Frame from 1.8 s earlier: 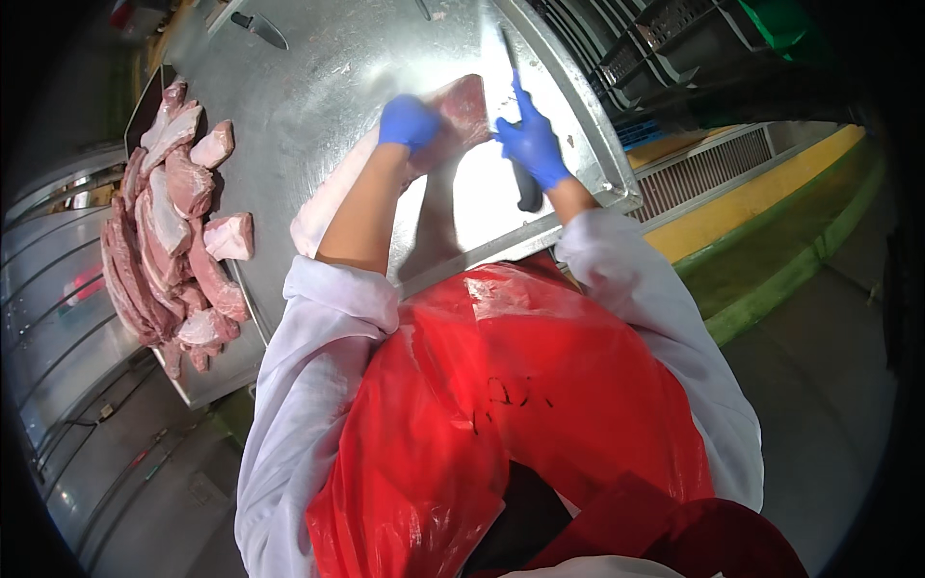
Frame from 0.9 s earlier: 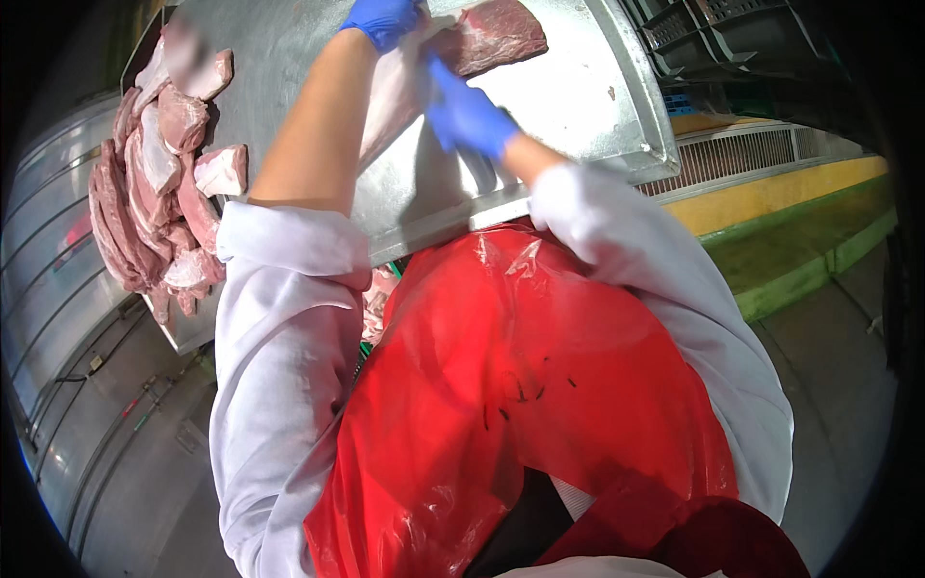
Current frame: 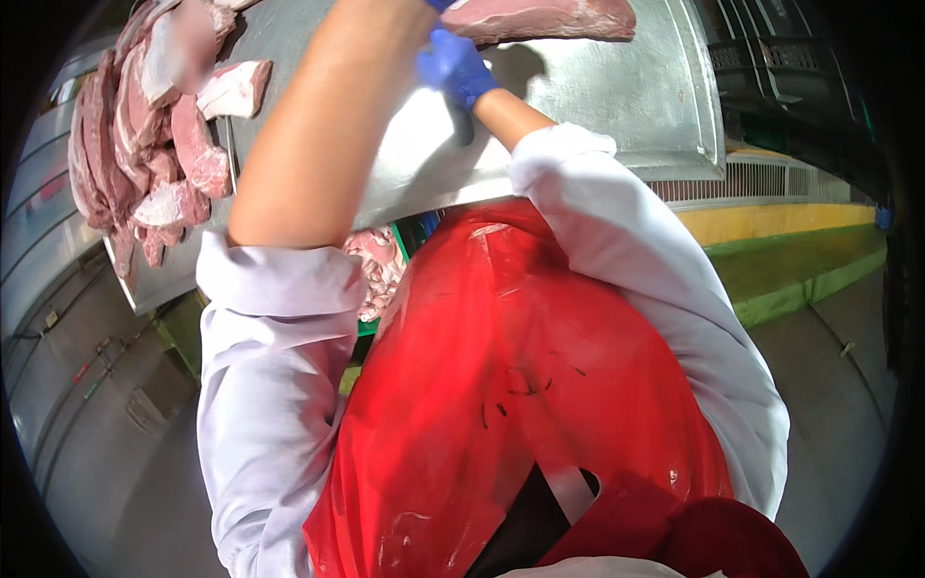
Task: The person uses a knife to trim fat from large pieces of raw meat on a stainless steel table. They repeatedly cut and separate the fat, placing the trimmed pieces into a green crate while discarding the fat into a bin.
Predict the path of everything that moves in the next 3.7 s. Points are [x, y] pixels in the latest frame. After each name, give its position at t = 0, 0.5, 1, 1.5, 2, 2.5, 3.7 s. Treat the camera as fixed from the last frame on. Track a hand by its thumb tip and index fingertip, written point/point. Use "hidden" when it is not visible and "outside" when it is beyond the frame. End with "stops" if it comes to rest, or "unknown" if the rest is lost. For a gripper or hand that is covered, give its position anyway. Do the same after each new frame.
large black-handled knife: [454, 104] [386, 132] [314, 140] outside [557, 142] [576, 27] [464, 52]
long pork loin: [499, 20] [412, 55] [412, 55] [412, 55] [445, 39] [485, 32] [456, 29]
long strip of pork fat: [436, 16] [380, 52] [148, 305] [283, 322] hidden hidden hidden
left hand: outside outside [117, 407]/[117, 401] [245, 340]/[245, 339] [356, 81]/[334, 72] outside outside
right hand: [423, 79]/[427, 33] [374, 126]/[394, 121] [326, 166]/[306, 126] [564, 0]/outside [566, 143]/[554, 102] [576, 33]/outside [465, 67]/[459, 23]

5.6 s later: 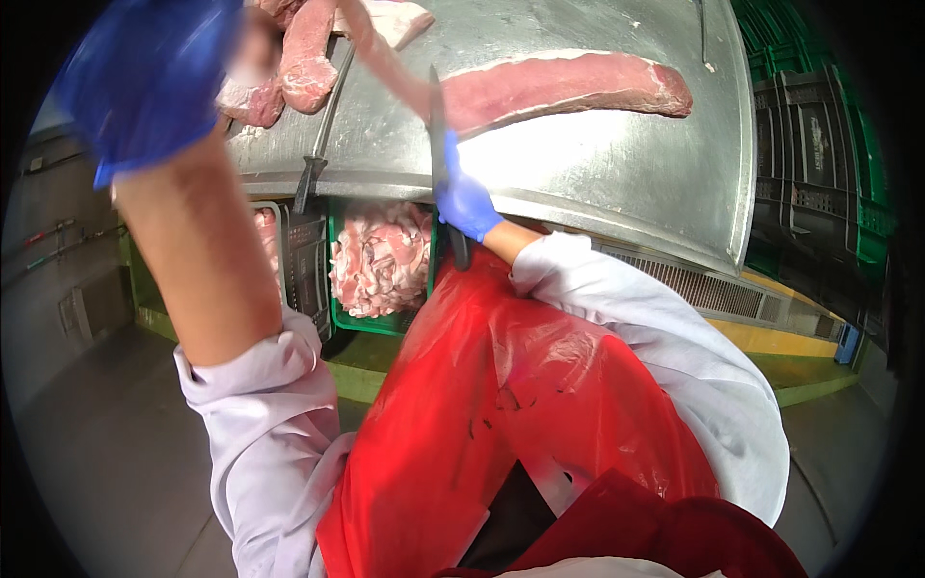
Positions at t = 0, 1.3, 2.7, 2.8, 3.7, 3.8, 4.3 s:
large black-handled knife: [439, 162] [665, 80] [665, 84] [651, 67] [597, 110] [593, 117] [566, 110]
long pork loin: [564, 87] [600, 90] [577, 98] [579, 97] [555, 103] stops
thin pink strip of trimming: hidden hidden hidden hidden [615, 27] [607, 13] [591, 6]
right hand: [439, 164]/[445, 117] [658, 89]/[684, 77] [661, 91]/[679, 78] [647, 68]/[661, 59] [601, 124]/[597, 90] [597, 125]/[593, 87] [561, 111]/[555, 84]

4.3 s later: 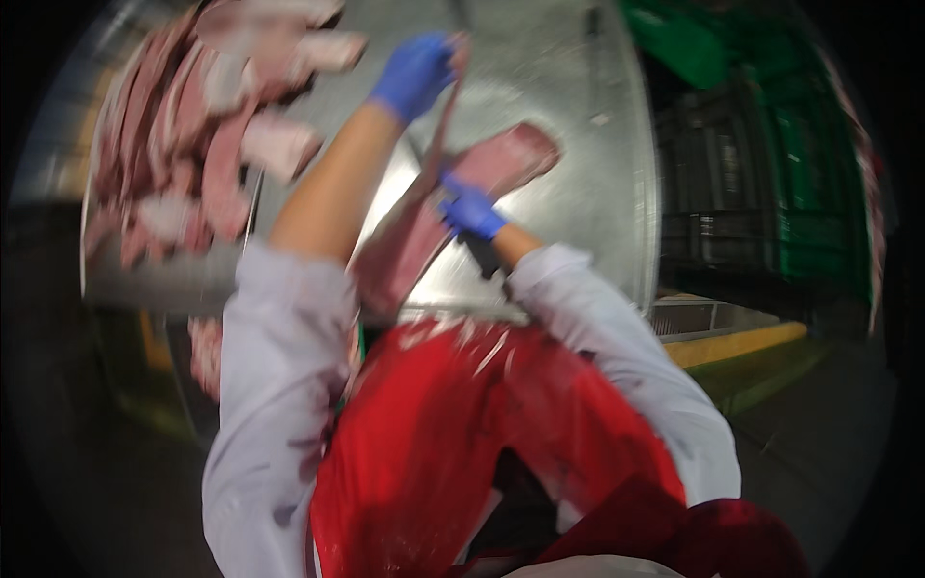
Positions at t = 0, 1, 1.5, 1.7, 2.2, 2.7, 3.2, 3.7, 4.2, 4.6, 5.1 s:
large black-handled knife: [452, 207] [394, 275] [363, 318] [442, 221] [467, 250] [485, 270] [591, 183] [582, 214] stops
long pork loin: [438, 210] [438, 210] [438, 210] [438, 210] [485, 183] [498, 170] [498, 170] [473, 147] [510, 231] [844, 308] [844, 144]
short trimmed pork piece: hidden hidden hidden hidden [400, 209] [350, 168] [345, 193] [344, 206] [324, 210] [374, 212] [512, 213]
thin pink strip of trimming: [448, 108] hidden hidden [245, 431] hidden hidden hidden hidden hidden hidden hidden
right hand: [445, 211]/[441, 181] [408, 277]/[385, 243] [387, 318]/[355, 290] [450, 231]/[429, 192] [488, 280]/[471, 232] [502, 305]/[508, 259] [543, 203]/[586, 184] [462, 170]/[517, 131] [536, 272]/[541, 207] [849, 410]/[884, 360] unknown

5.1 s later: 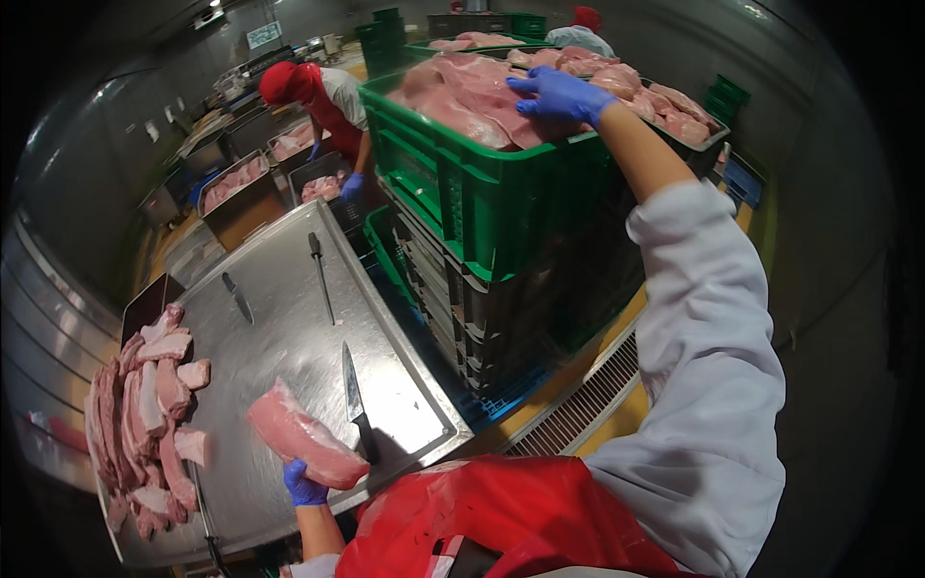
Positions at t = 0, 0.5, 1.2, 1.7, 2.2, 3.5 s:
large black-handled knife: [357, 406] [357, 406] [357, 406] [358, 409] [377, 400] [368, 384]
short trimmed pork piece: [305, 436] [452, 212] [451, 91] hidden hidden hidden
pork loin with white fat cap: [150, 399] [150, 399] [150, 399] [150, 399] [146, 396] [294, 422]
left hand: [298, 461]/[294, 425] [503, 231]/[474, 172] [379, 428]/[369, 391] [239, 482]/[225, 482] [171, 411]/[151, 406] [285, 477]/[266, 446]
right hand: [520, 105]/[509, 73] [537, 284]/[577, 167] [637, 112]/[642, 95] [384, 439]/[379, 395] [405, 438]/[406, 403] [375, 397]/[378, 398]

